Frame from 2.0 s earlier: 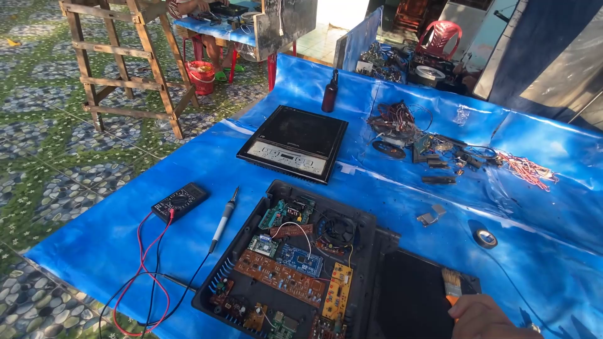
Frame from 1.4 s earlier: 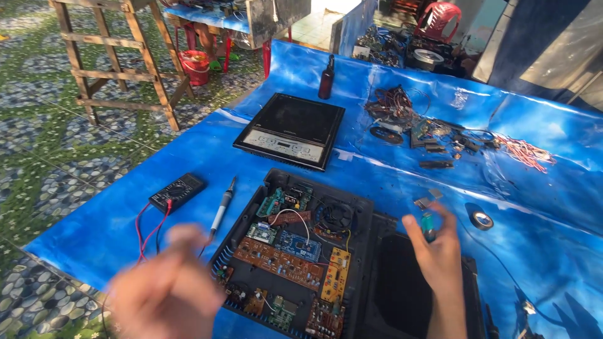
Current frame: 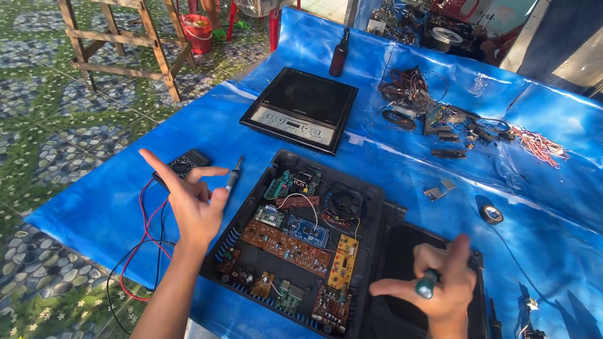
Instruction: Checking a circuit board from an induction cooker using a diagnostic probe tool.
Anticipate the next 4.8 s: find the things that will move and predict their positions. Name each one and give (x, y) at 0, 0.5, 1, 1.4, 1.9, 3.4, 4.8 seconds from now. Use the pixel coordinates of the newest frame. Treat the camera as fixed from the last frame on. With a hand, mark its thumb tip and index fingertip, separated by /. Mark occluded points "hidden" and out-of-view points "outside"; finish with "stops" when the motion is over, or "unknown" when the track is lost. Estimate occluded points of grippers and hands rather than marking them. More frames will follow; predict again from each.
teal-handled probe screwdriver: (428, 282) (446, 249) (420, 239) (441, 224) (416, 243) (370, 285) (372, 283)
left hand: (226, 188)/(145, 156) (240, 197)/(170, 162) (253, 212)/(192, 165) (265, 232)/(210, 176) (256, 225)/(241, 199) (258, 232)/(246, 215) (258, 231)/(246, 215)
right hand: (382, 285)/(477, 244) (409, 234)/(507, 213) (384, 240)/(459, 198) (420, 229)/(459, 188) (378, 247)/(422, 189) (362, 266)/(355, 220) (354, 280)/(361, 246)

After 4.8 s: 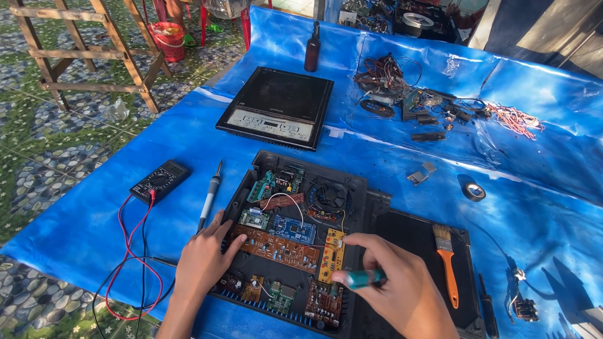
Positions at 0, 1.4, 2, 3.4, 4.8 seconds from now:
teal-handled probe screwdriver: (358, 279) (363, 263) (359, 268) (345, 271) (346, 270)
right hand: (340, 278)/(344, 243) (365, 261)/(384, 244) (358, 267)/(366, 247) (347, 271)/(347, 248) (344, 272)/(347, 251)

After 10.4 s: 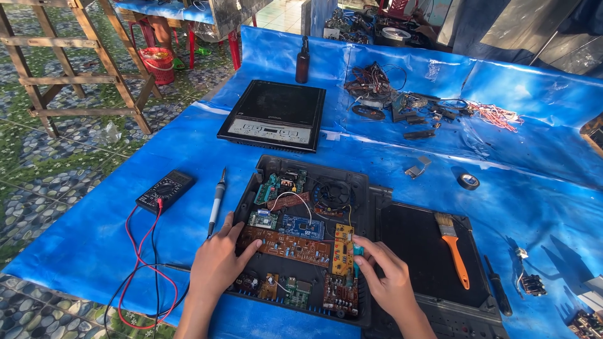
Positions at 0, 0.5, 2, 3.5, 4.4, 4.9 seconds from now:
right hand: (357, 260)/(354, 238) (358, 260)/(357, 238) (369, 257)/(365, 240) (370, 253)/(368, 235) stops

